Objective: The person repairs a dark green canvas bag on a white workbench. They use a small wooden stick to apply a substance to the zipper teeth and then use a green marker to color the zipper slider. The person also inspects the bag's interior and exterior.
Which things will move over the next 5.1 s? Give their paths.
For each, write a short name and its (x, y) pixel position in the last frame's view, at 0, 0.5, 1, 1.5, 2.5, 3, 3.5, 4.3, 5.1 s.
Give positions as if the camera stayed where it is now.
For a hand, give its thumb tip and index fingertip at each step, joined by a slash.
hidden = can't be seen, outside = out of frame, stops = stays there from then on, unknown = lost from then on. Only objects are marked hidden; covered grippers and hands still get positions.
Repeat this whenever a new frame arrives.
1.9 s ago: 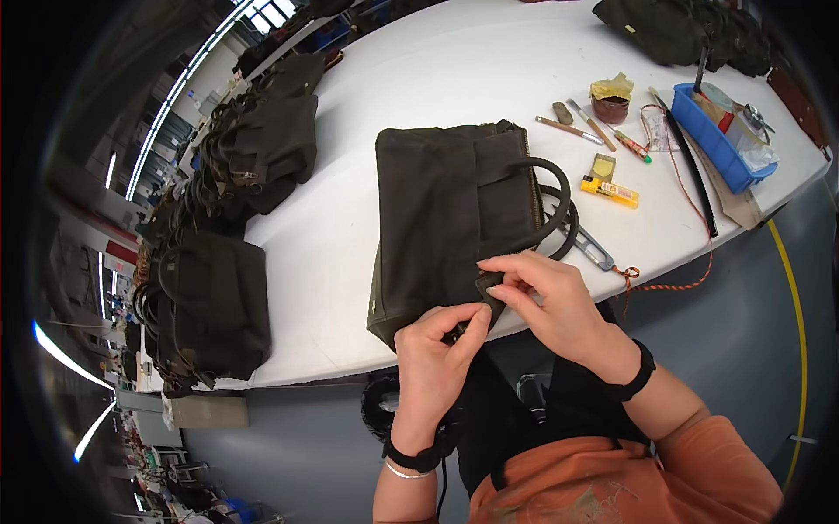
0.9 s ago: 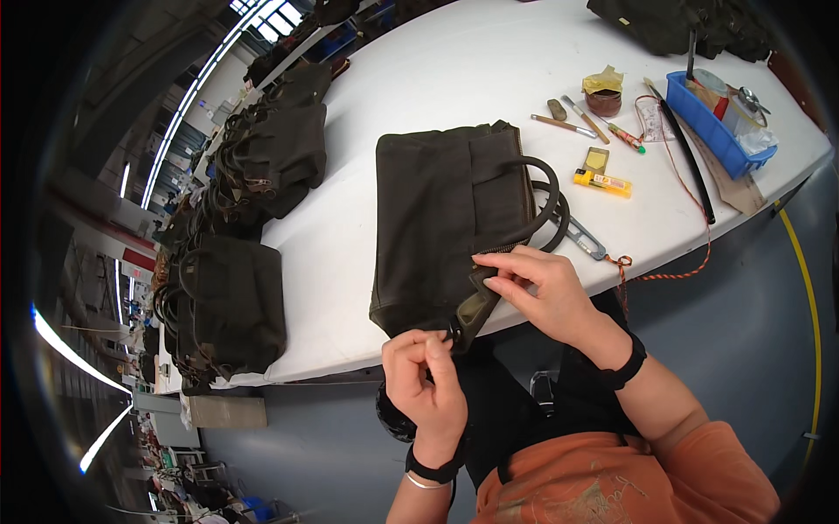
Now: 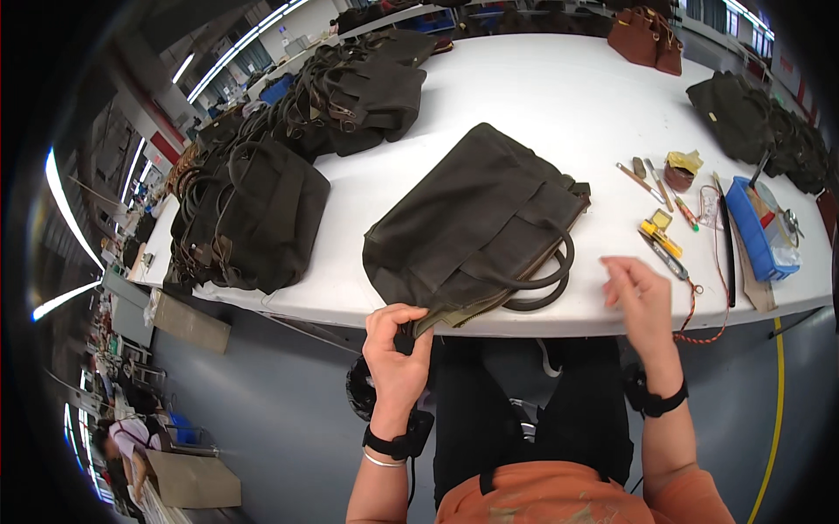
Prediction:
dark green canvas bag: (469, 229) (442, 227) (450, 229) (502, 243) (512, 237) (515, 237) (508, 235) (432, 129) (440, 145)
left hand: (427, 327)/(420, 313) (340, 304)/(345, 280) (425, 322)/(427, 302) (481, 336)/(487, 298) (483, 302)/(506, 266) (489, 313)/(507, 284) (456, 305)/(477, 276) (364, 158)/(369, 129) (400, 203)/(417, 183)
right hand: (611, 272)/(602, 267) (527, 334)/(510, 307) (501, 323)/(504, 300) (547, 155)/(557, 183) (528, 237)/(529, 234) (519, 127)/(519, 121) (513, 164)/(507, 137) (560, 393)/(535, 346) (472, 286)/(502, 209)

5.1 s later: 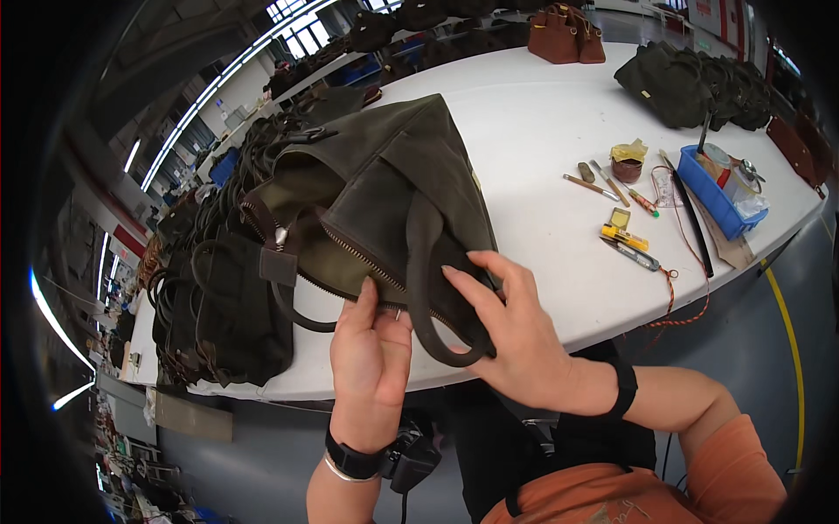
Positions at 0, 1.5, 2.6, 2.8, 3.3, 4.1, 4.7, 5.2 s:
dark green canvas bag: (387, 216) (443, 266) (462, 305) (462, 306) (464, 291) (451, 276) (455, 268) (454, 266)
left hand: (363, 281)/(375, 255) (370, 269)/(397, 242) (449, 372)/(481, 400) (454, 376)/(483, 406) (435, 358)/(460, 385) (447, 368)/(479, 383) (464, 389)/(471, 384) (453, 362)/(451, 322)
right hand: (451, 344)/(460, 267) (452, 311)/(444, 300) (459, 213)/(475, 256) (458, 197)/(475, 239) (595, 265)/(588, 254) (535, 301)/(537, 307) (544, 268)/(550, 284) (562, 341)/(561, 326)

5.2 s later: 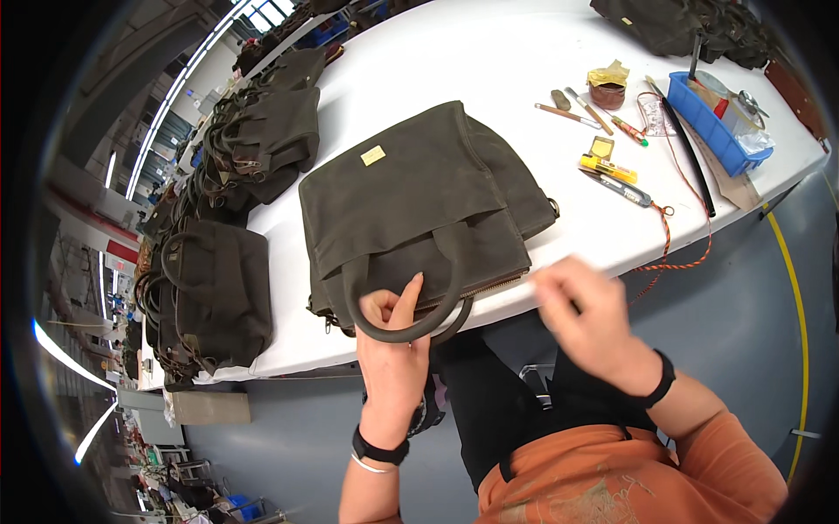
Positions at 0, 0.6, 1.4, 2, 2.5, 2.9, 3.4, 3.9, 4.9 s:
dark green canvas bag: (413, 216) (421, 206) (443, 216) stops
small tan block with yellow top: (602, 148) (602, 148) (602, 148) (602, 148) (602, 148) (597, 146) (593, 244) stops
left hand: (424, 320)/(415, 278) (428, 291)/(444, 253) (457, 297)/(489, 276) (508, 309)/(495, 263) (504, 307)/(499, 260) (507, 300)/(501, 259) (506, 296)/(506, 265) stops
right hand: (538, 292)/(536, 274) (479, 335)/(479, 322) (545, 265)/(533, 285) (548, 282)/(546, 301) (631, 168)/(626, 159) (607, 153)/(595, 143) (608, 254)/(600, 236) (578, 289)/(559, 271) (606, 249)/(601, 237)

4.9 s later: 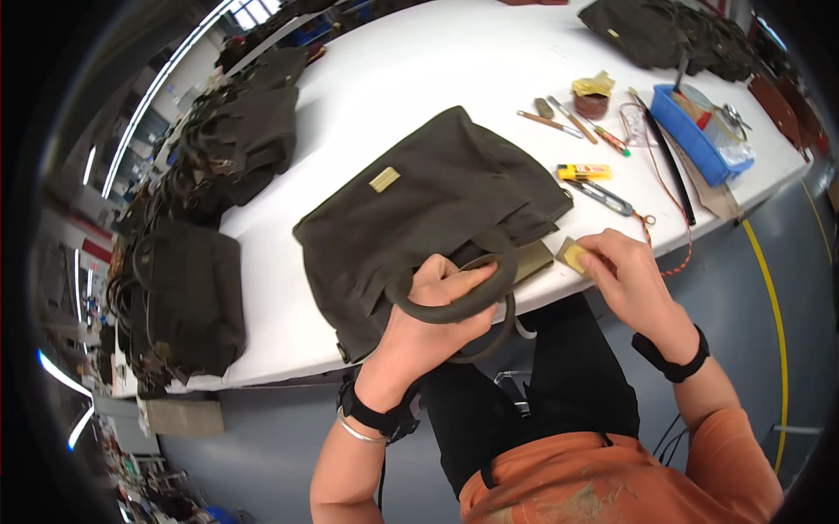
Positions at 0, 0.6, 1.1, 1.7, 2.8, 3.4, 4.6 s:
dark green canvas bag: (430, 223) (425, 247) (428, 244) (422, 250) (403, 255) (405, 254) (403, 243)
small tan block with yellow top: (573, 257) (591, 212) (583, 218) (583, 229) stops
left hand: (489, 311)/(491, 269) (389, 387)/(349, 340) (414, 359)/(407, 360) (410, 376)/(406, 363) (439, 353)/(448, 333) (470, 378)/(442, 335) (450, 367)/(417, 315)
right hand: (588, 259)/(582, 247) (596, 237)/(588, 192) (592, 219)/(586, 196) (562, 310)/(545, 290) (459, 336)/(438, 316) (457, 336)/(438, 317) (455, 347)/(436, 319)

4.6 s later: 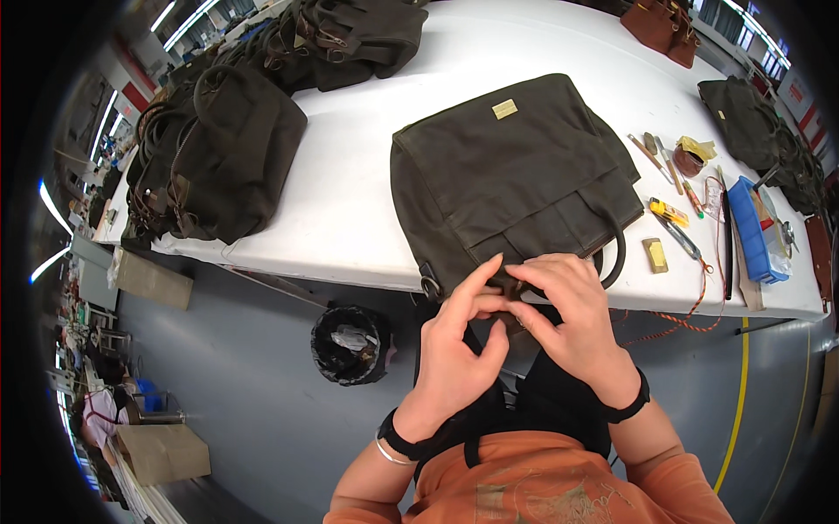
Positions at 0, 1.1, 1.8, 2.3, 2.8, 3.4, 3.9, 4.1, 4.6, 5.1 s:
dark green canvas bag: (514, 186) (516, 182) (513, 185) (514, 185) (517, 183) (521, 183) (522, 162) (515, 155) (507, 160) (504, 161)
left hand: (498, 325)/(497, 258) (518, 296)/(534, 276) (482, 290)/(510, 309) (460, 278)/(518, 296) (492, 283)/(521, 299) (465, 296)/(467, 273) (470, 243)/(495, 271) (495, 273)/(493, 263) (485, 309)/(481, 274) (503, 319)/(475, 273)
right hand: (516, 306)/(517, 270) (547, 284)/(538, 253) (507, 309)/(495, 289) (511, 265)/(532, 266) (522, 246)/(521, 244) (541, 305)/(538, 301) (533, 273)/(514, 238) (538, 253)/(522, 221) (530, 296)/(515, 306) (531, 303)/(527, 300)

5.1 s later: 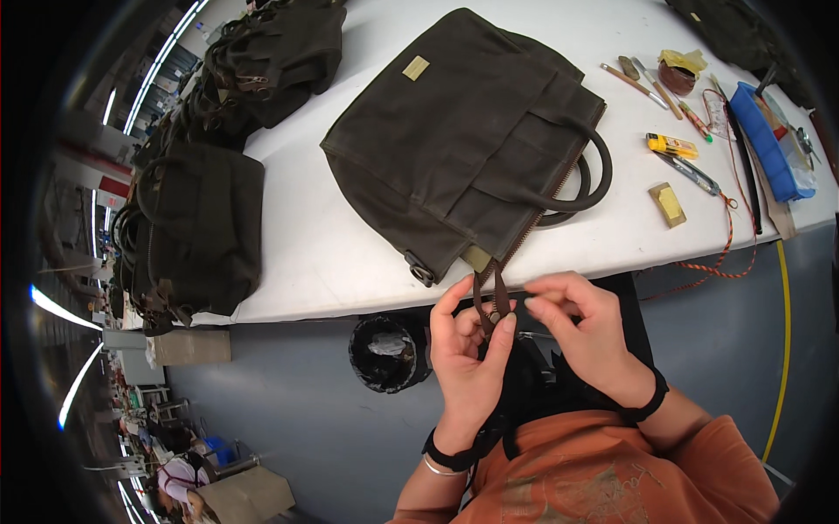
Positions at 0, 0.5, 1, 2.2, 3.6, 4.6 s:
dark green canvas bag: (461, 144) (464, 142) (463, 143) (466, 129) (466, 128) (470, 123)
left hand: (508, 320)/(466, 277) (508, 316)/(464, 269) (511, 314)/(493, 271) (508, 285)/(486, 251) (512, 293)/(492, 256) (518, 292)/(501, 255)
right hand: (535, 295)/(531, 291) (505, 296)/(503, 292) (535, 305)/(532, 297) (645, 280)/(644, 276) (712, 199)/(718, 178) (647, 105)/(642, 101)

